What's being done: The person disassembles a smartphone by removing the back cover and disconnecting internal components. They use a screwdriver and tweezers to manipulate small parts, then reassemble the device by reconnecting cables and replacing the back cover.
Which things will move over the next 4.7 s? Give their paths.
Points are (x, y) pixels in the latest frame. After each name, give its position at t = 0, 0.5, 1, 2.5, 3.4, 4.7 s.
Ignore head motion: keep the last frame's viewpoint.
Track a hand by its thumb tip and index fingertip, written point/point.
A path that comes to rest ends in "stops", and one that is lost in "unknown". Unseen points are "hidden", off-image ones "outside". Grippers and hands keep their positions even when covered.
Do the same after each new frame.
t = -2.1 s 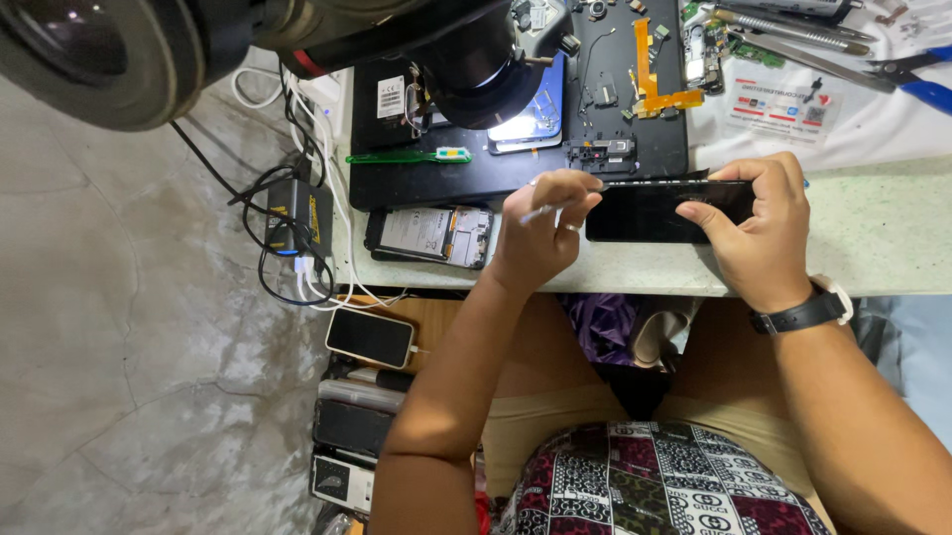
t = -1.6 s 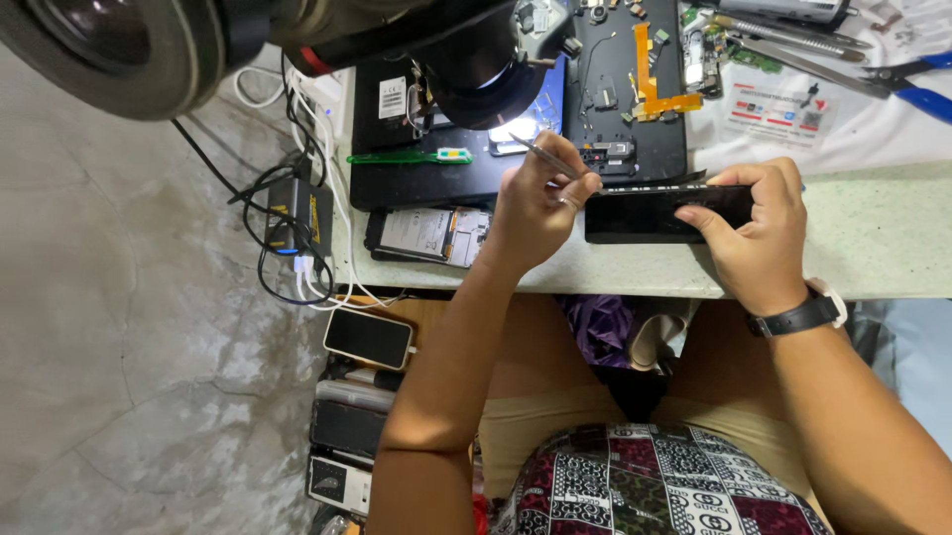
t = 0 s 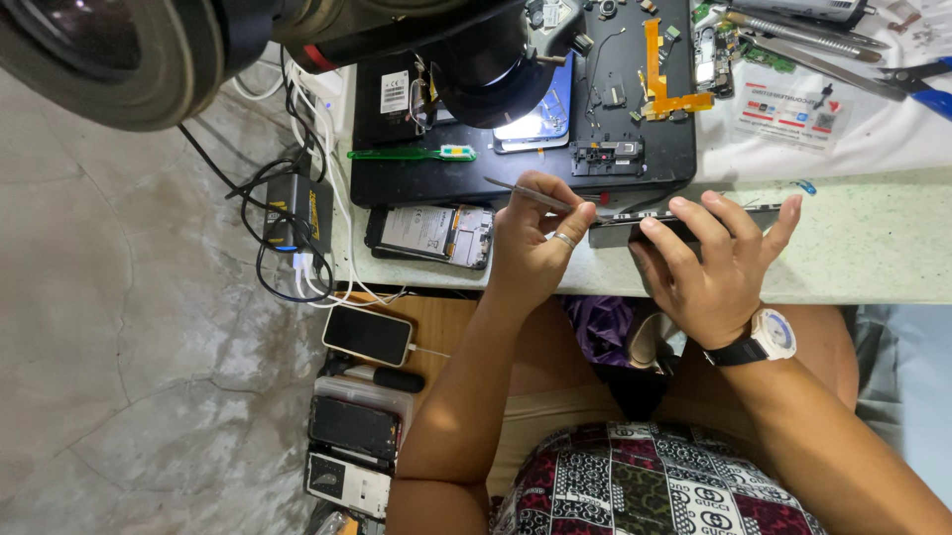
thin metal pry tool: (538, 198) (506, 243) (540, 252) (540, 240) (612, 218) (637, 208)
left hand: (591, 208)/(571, 201) (529, 238)/(511, 233) (572, 247)/(558, 242) (583, 235)/(570, 230) (645, 216)/(634, 211) (668, 205)/(659, 211)
right hand: (640, 246)/(645, 228) (639, 247)/(649, 227) (639, 249)/(648, 232) (639, 251)/(651, 233) (689, 248)/(706, 213) (695, 245)/(717, 224)

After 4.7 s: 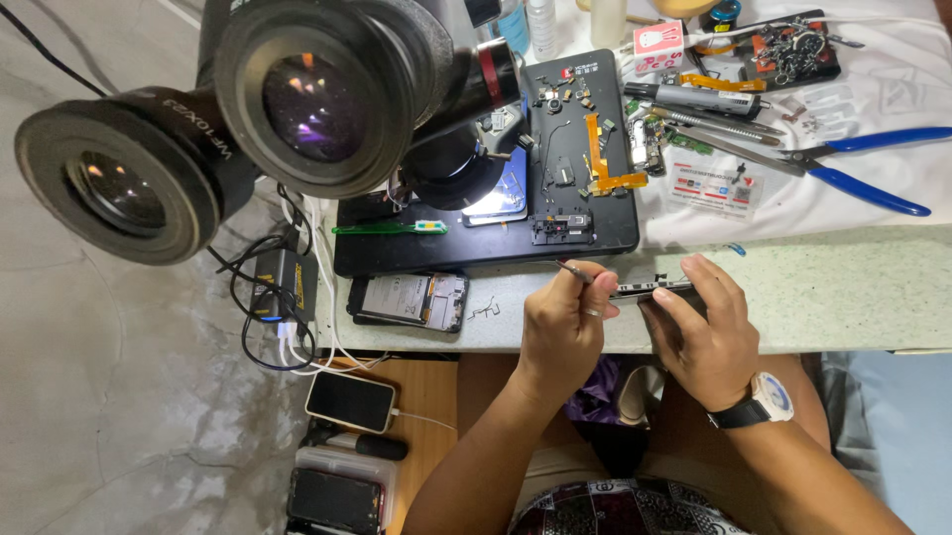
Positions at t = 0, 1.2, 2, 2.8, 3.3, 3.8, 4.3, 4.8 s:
black smartphone body frame: (640, 290) (636, 288) (626, 291) (623, 286) (622, 285) (622, 276) (624, 275) (628, 284)
smartphone screen panel with silver back: (640, 297) (636, 296) (628, 306) (624, 300) (623, 299) (622, 287) stops
thin metal pry tool: (586, 278) (588, 276) (638, 278) (643, 255) (640, 248) (628, 256) (469, 279) (511, 288)
left hand: (612, 275)/(607, 279) (614, 270)/(609, 276) (664, 273)/(657, 271) (668, 256)/(660, 258) (666, 248)/(659, 255) (650, 253)/(648, 255) (494, 286)/(499, 290) (495, 303)/(505, 282)
right hand: (648, 304)/(660, 288) (645, 307)/(678, 283) (654, 303)/(696, 276) (657, 302)/(690, 276) (657, 299)/(689, 282) (655, 297)/(689, 284) (651, 304)/(686, 286) (689, 300)/(703, 289)

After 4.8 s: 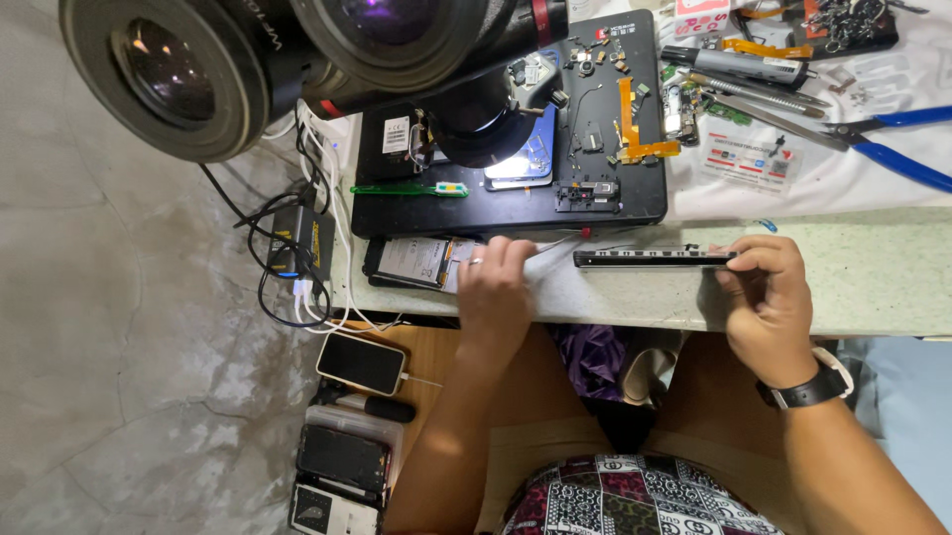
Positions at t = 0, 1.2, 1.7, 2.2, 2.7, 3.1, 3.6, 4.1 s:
smartphone screen panel with silver back: (656, 263) (659, 265) (664, 265) (670, 279) (667, 288) (657, 294) (641, 307) (638, 329)
thin metal pry tool: (538, 251) (578, 241) stops
left hand: (518, 269)/(531, 247) (572, 255)/(567, 248) (574, 280)/(591, 259) (581, 285)/(592, 276) (574, 295)/(583, 289) (565, 297)/(569, 296) (562, 315)/(566, 321) (560, 334)/(564, 340)
right hand: (721, 274)/(738, 262) (725, 273)/(740, 262) (718, 274)/(740, 257) (701, 286)/(739, 249) (704, 302)/(722, 240) (727, 285)/(720, 241) (719, 275)/(724, 240) (720, 275)/(725, 239)

